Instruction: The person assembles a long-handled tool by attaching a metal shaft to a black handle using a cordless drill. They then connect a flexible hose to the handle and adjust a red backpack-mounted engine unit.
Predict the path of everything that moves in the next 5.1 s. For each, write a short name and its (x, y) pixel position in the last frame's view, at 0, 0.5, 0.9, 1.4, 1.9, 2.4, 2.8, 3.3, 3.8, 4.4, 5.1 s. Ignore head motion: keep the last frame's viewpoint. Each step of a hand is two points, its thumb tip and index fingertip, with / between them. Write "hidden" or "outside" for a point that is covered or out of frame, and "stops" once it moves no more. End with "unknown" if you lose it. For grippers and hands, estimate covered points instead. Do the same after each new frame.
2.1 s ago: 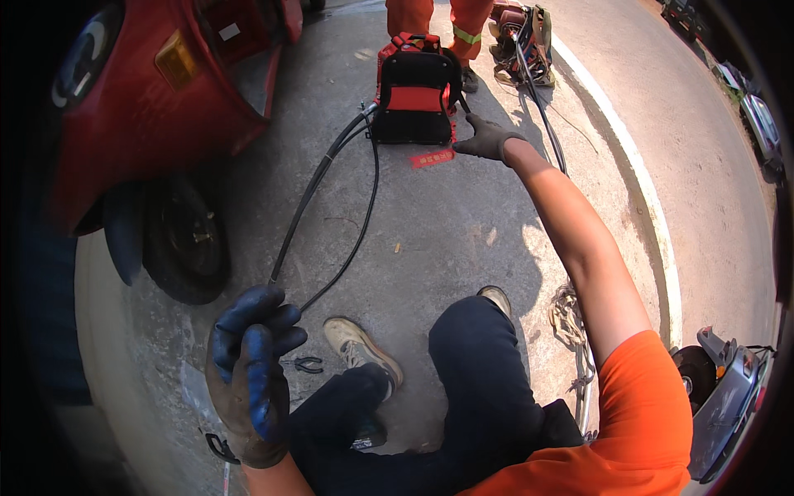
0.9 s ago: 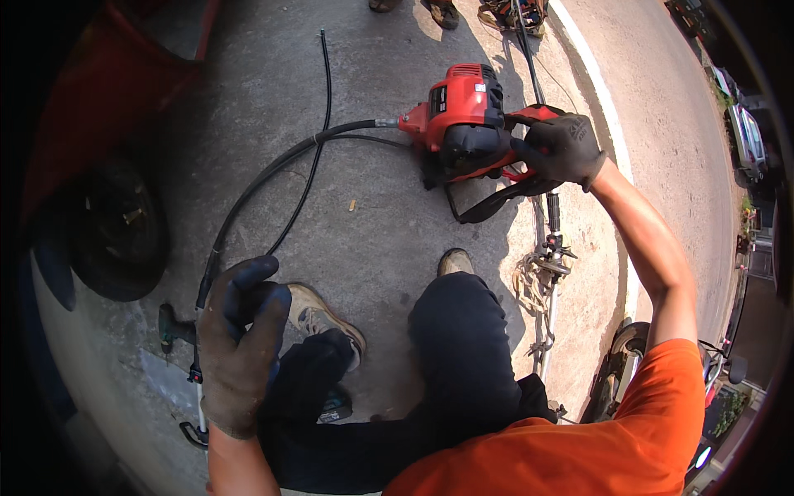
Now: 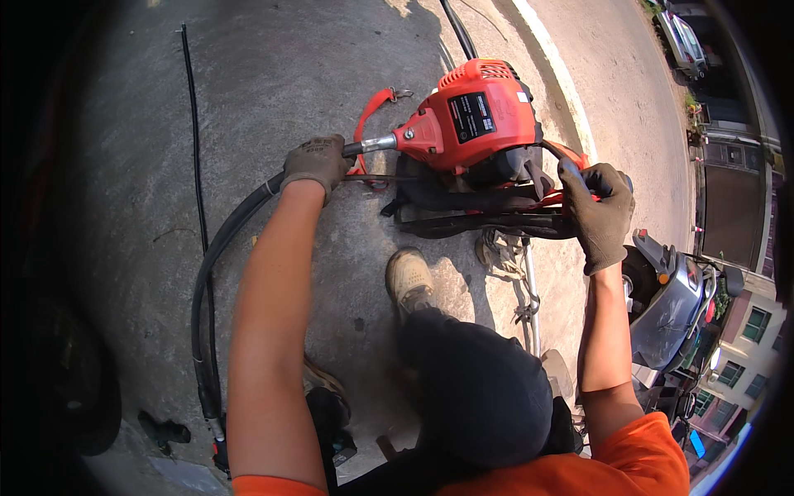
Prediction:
red backpack engine unit: (478, 136) (349, 146) (272, 156) (266, 149) (280, 138) (276, 120) stops
black air filter cover: (506, 166) (506, 166) (506, 166) (506, 166) (506, 166) (506, 166) (506, 166) (323, 137) (328, 140) (341, 140) (350, 133)
left hand: (356, 171)/(339, 151) (188, 214)/(178, 209) (176, 251)/(169, 249) (209, 226)/(199, 223) (207, 223)/(190, 209) (245, 217)/(200, 174) (297, 208)/(301, 134) (301, 202)/(291, 132) (298, 208)/(297, 136) (304, 204)/(299, 138) (308, 203)/(301, 138)
right hand: (564, 178)/(578, 179) (514, 162)/(534, 158) (443, 134)/(473, 58) (432, 131)/(441, 90) (446, 126)/(459, 78) (415, 266)/(416, 229) (359, 160)/(318, 194) (313, 186)/(294, 199) (324, 185)/(324, 200) (364, 182)/(349, 198) (334, 188)/(333, 187)

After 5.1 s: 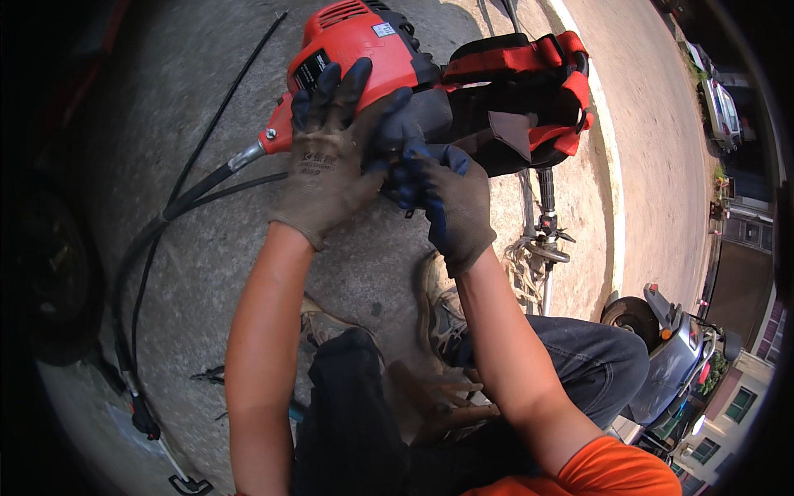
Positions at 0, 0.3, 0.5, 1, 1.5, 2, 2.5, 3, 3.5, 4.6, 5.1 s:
black air filter cover: (419, 120) (419, 128) (421, 129) (412, 178) (407, 185) (407, 187) (406, 187) (406, 188) (408, 189) (399, 194) (394, 192)
left hand: (381, 160)/(398, 97) (384, 161)/(409, 98) (384, 170)/(407, 110) (418, 244)/(431, 205) (407, 240)/(411, 214) (340, 184)/(314, 160) (342, 199)/(324, 189) (340, 201)/(324, 196) (335, 205)/(324, 198) (349, 187)/(336, 170) (328, 207)/(327, 191)
right hand: (415, 150)/(409, 152) (431, 148)/(404, 168) (439, 149)/(404, 169) (425, 209)/(418, 181) (435, 191)/(411, 185) (438, 194)/(417, 192) (446, 191)/(416, 188) (454, 194)/(415, 196) (458, 198)/(416, 198) (456, 214)/(407, 215) (444, 209)/(418, 204)

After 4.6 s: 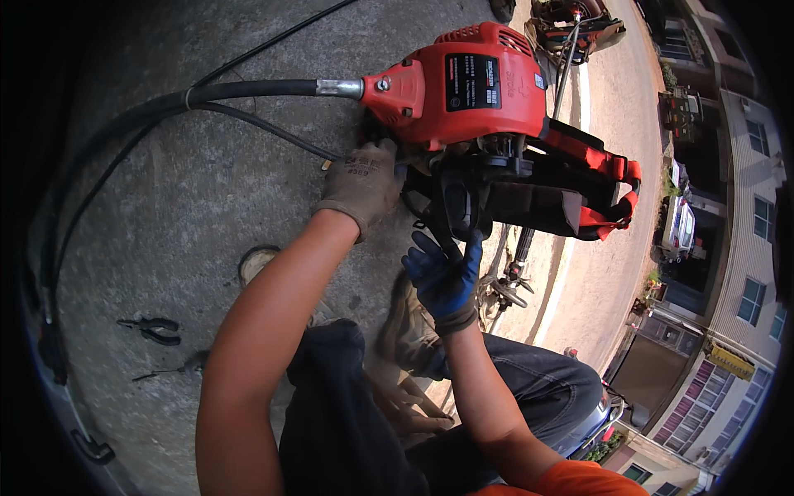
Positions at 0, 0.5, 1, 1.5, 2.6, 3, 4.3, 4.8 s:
thin black throttle cable: hidden (404, 165) (405, 162) (402, 165) (390, 164) (384, 175) (399, 170) (398, 168)
left hand: (398, 175)/(388, 153) (377, 185)/(377, 169) (379, 174)/(383, 161) (387, 174)/(382, 161) (379, 171)/(376, 154) (398, 158)/(396, 153) (385, 182)/(400, 161) (391, 175)/(397, 157)
right hand: (479, 238)/(436, 223) (472, 231)/(450, 218) (396, 220)/(389, 205) (421, 165)/(408, 146) (379, 180)/(368, 174) (403, 183)/(405, 208) (411, 187)/(413, 148) (419, 177)/(425, 160)

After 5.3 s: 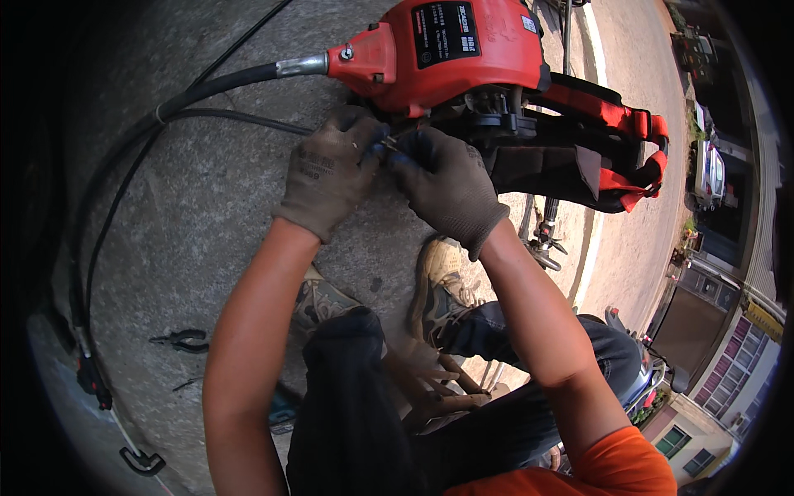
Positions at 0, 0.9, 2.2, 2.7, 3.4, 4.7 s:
red backpack engine unit: (465, 62) (465, 62) (465, 62) (465, 62) (465, 62) (436, 81)
left hand: (377, 145)/(378, 128) (368, 131)/(371, 118) (371, 136)/(357, 126) (382, 153)/(364, 133) (371, 148)/(359, 129) (376, 173)/(367, 132)
right hand: (393, 160)/(406, 155) (412, 160)/(421, 136) (410, 184)/(410, 165) (409, 191)/(404, 167) (356, 211)/(348, 185) (366, 56)/(370, 43)

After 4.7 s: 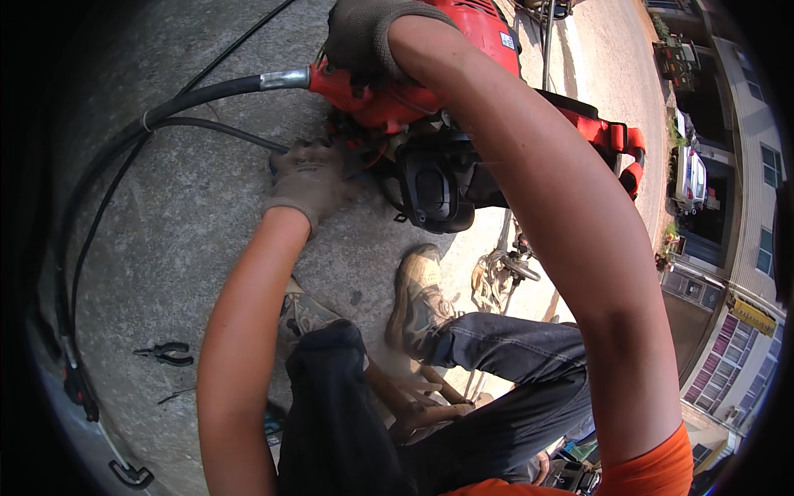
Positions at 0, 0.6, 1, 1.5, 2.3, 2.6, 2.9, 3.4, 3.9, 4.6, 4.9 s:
red backpack engine unit: (416, 97) (446, 75) stops
thin black throttle cable: hidden (407, 167) (407, 167) (419, 145) (380, 147) (374, 143) (344, 149) (347, 157) (357, 180) (375, 182) (372, 184)
left hand: (356, 188)/(347, 147) (349, 173)/(337, 131) (376, 154)/(369, 125) (396, 180)/(385, 158) (339, 176)/(340, 154) (319, 158)/(320, 140) (283, 169)/(284, 151) (279, 182)/(292, 165) (307, 218)/(319, 198) (341, 248)/(347, 218) (335, 237)/(346, 215)
right hand: (348, 72)/(352, 59) (591, 143)/(563, 66) (566, 293)/(557, 229) (544, 242)/(534, 179) (528, 288)/(518, 219) (534, 294)/(521, 225) (538, 283)/(523, 215) (533, 269)/(522, 204) (531, 255)/(527, 196) stops

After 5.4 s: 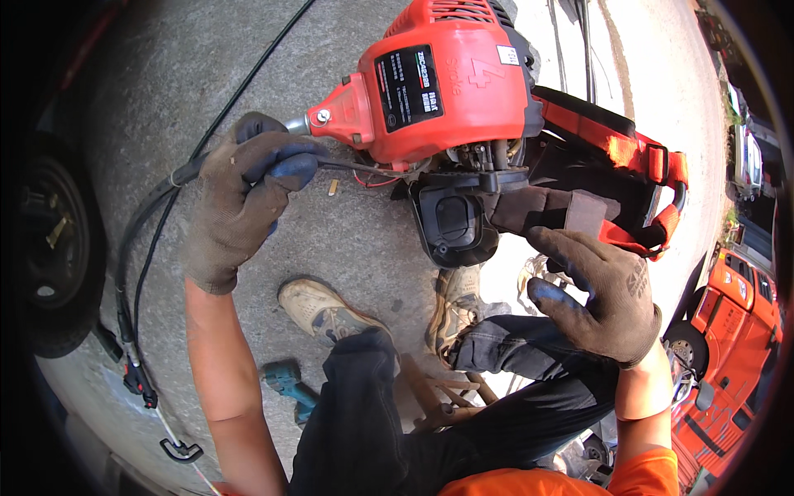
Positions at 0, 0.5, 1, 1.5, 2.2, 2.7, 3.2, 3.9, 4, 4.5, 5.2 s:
thin black throttle cable: (360, 167) (366, 131) (356, 141) (362, 150) stops
green-handled needle-nose pliers: (215, 354) (215, 354) (215, 354) (215, 354) (215, 354) (215, 354) (215, 354) (215, 354) (217, 353) (337, 229) (372, 205)
left hand: (298, 174)/(309, 156) (318, 96)/(332, 76) (304, 114)/(316, 92) (287, 124)/(284, 96) (389, 214)/(378, 181) (398, 224)/(385, 193) (237, 310)/(215, 285) (247, 332)/(234, 344) (240, 332)/(232, 336) (344, 247)/(345, 221) (370, 208)/(370, 192)
right hand: (539, 301)/(541, 233) (540, 303)/(539, 237) (542, 297)/(543, 239) (540, 303)/(541, 236) (541, 289)/(545, 232) (554, 288)/(557, 232) (547, 286)/(545, 219) (520, 325)/(511, 247) (521, 323)/(518, 244) (547, 299)/(548, 220) (535, 306)/(532, 233)

